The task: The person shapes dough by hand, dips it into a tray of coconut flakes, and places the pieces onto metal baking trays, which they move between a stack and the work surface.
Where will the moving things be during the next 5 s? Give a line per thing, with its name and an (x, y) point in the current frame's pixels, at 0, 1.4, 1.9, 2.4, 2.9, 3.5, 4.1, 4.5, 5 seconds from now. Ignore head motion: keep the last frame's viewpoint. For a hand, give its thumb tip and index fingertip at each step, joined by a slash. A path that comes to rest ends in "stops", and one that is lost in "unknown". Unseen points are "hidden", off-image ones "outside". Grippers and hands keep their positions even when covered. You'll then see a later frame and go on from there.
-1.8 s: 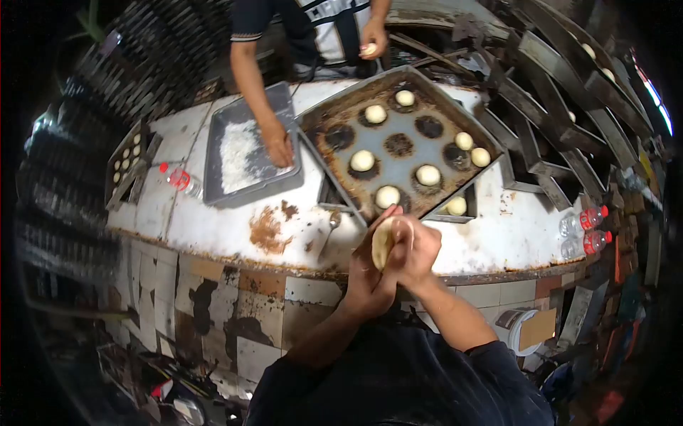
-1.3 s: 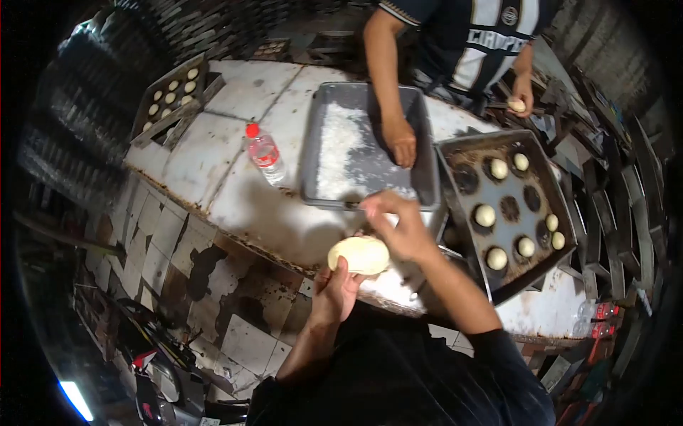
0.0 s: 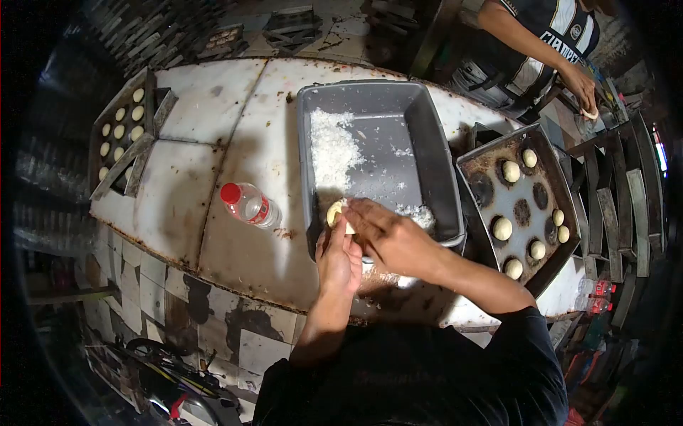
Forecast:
pale dough ball: (339, 215) (562, 348) (578, 350) (527, 286) (519, 208) stops
pale dough ball: (563, 234) (563, 234) (563, 234) (563, 234) (563, 234) (560, 232) (539, 342) (434, 319) (314, 292)
left hand: (337, 215)/(343, 206) (558, 347)/(572, 337) (585, 355)/(580, 331) (546, 281)/(546, 274) (534, 250)/(532, 230) (536, 295)/(542, 286) (533, 343)/(536, 331) (443, 323)/(437, 309) (306, 297)/(307, 268)
right hand: (370, 238)/(354, 205) (569, 361)/(580, 353) (574, 359)/(587, 352) (571, 303)/(580, 294) (518, 221)/(524, 198) (558, 230)/(563, 215) (536, 343)/(547, 327) (450, 294)/(436, 285) (341, 178)/(338, 163)

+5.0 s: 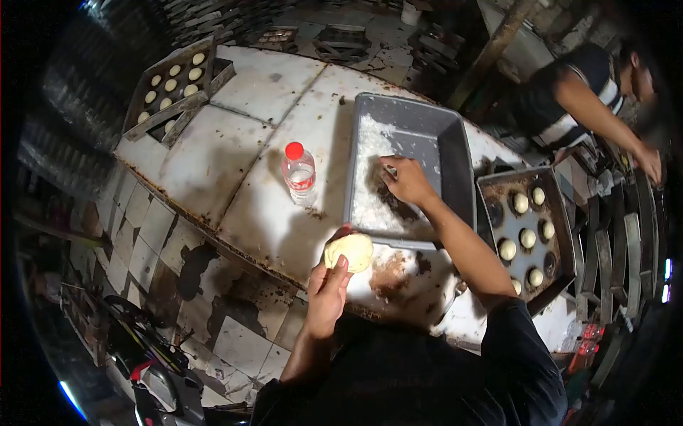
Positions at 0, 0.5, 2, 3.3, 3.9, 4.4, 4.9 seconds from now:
pale dough ball: (349, 252) (347, 210) (418, 277) (546, 359) (543, 292) (552, 257) (553, 260)
left hand: (342, 255)/(346, 231) (345, 214)/(333, 189) (427, 297)/(403, 241) (572, 365)/(579, 328) (531, 316)/(537, 296) (489, 267)/(490, 262) (473, 270)/(469, 257)
right hand: (382, 171)/(381, 160) (372, 161)/(367, 151) (456, 284)/(455, 276) (558, 357)/(568, 351) (562, 284)/(557, 279) (553, 259)/(565, 243) (552, 323)/(559, 316)

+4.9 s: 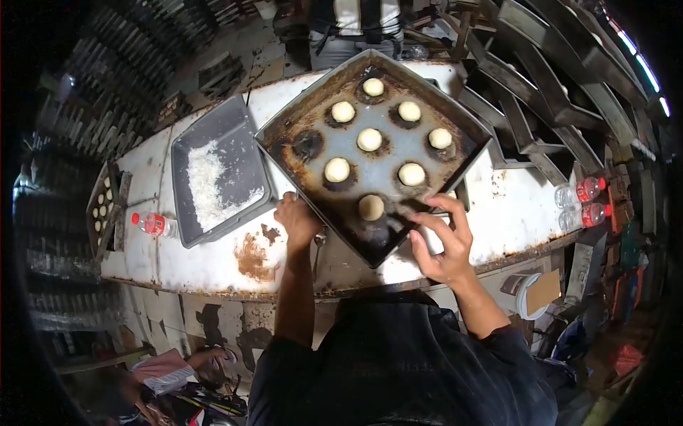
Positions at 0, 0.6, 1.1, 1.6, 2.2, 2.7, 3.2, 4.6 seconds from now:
pale dough ball: hidden (365, 305) (207, 268) (168, 260) (171, 233) (178, 209) (193, 229) (186, 310)
left hand: (317, 212)/(307, 203) (386, 322)/(345, 269) (209, 267)/(216, 256) (162, 265)/(167, 247) (168, 237)/(169, 225) (177, 211)/(184, 203) (192, 231)/(186, 217) (182, 307)/(182, 299)
right hand: (418, 231)/(420, 216) (369, 316)/(362, 286) (196, 251)/(200, 250) (189, 195)/(189, 188) (198, 186)/(198, 184) (193, 220)/(174, 208) (200, 223)/(204, 219) (384, 110)/(373, 105)

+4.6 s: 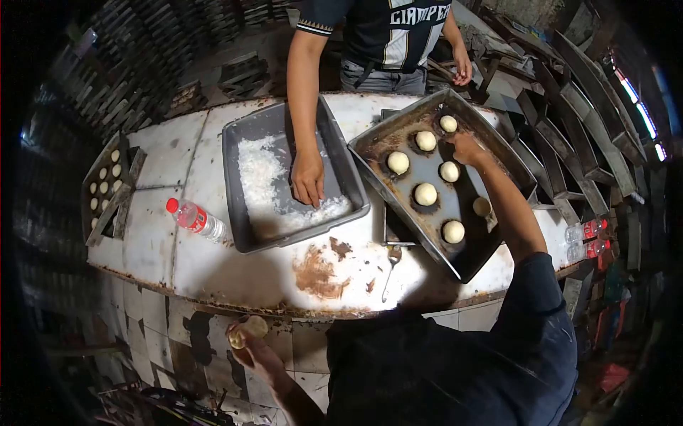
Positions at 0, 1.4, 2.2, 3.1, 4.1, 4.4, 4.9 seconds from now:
pale dough ball: (248, 331) (434, 290) (465, 330) hidden (485, 267) stops
pale dough ball: hidden hidden (414, 217) (414, 217) (414, 217) (462, 271) (312, 312)
left hand: (245, 328)/(239, 317) (492, 300)/(499, 286) (552, 343)/(544, 298) (470, 314)/(469, 301) (542, 294)/(537, 275) (547, 328)/(547, 316) (405, 343)/(393, 341)
right hand: (458, 147)/(447, 140) (511, 325)/(516, 303) (545, 339)/(555, 328) (494, 311)/(495, 299) (542, 304)/(555, 287) (545, 321)/(552, 317) (433, 378)/(429, 380)

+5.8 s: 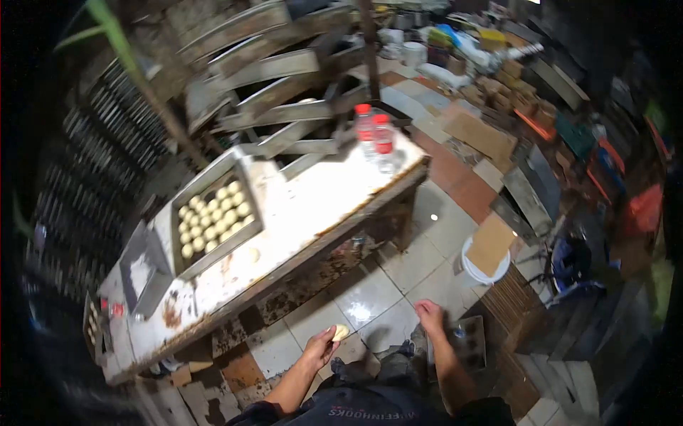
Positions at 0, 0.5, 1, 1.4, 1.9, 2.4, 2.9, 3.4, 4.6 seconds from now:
pale dough ball: (339, 332) (245, 313) (246, 282) (228, 298) (195, 339) (188, 343) (183, 333) (183, 302) (176, 294)
left hand: (334, 327)/(338, 328) (190, 323)/(189, 309) (173, 259)/(182, 252) (162, 278)/(166, 272) (127, 324)/(132, 318) (124, 327)/(130, 321) (120, 312)/(126, 307) (123, 293)/(128, 289) (126, 285)/(124, 285)
right hand: (418, 301)/(414, 301) (198, 327)/(183, 316) (173, 254)/(179, 259) (150, 252)/(153, 257) (139, 278)/(137, 280) (154, 289)/(153, 292) (153, 290)/(152, 291) (126, 279)/(125, 279) (126, 281)/(127, 282)

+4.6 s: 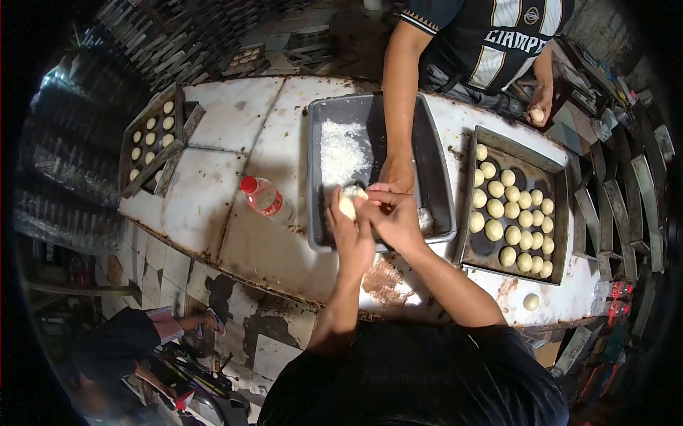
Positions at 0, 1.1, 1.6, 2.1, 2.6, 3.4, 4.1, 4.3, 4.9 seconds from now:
pale dough ball: (351, 202) (350, 226) (378, 242) (487, 307) (519, 368) outside (608, 316) (643, 305) hidden
left hand: (361, 203)/(338, 187) (342, 218)/(349, 194) (397, 240)/(389, 216) (475, 342)/(491, 310) (532, 395)/(537, 364) outside (608, 313)/(606, 306) (640, 306)/(646, 291) unknown
right hand: (366, 196)/(363, 196) (370, 227)/(371, 220) (399, 245)/(401, 225) (509, 314)/(518, 296) (542, 365)/(549, 358) outside (610, 338)/(621, 329) unknown

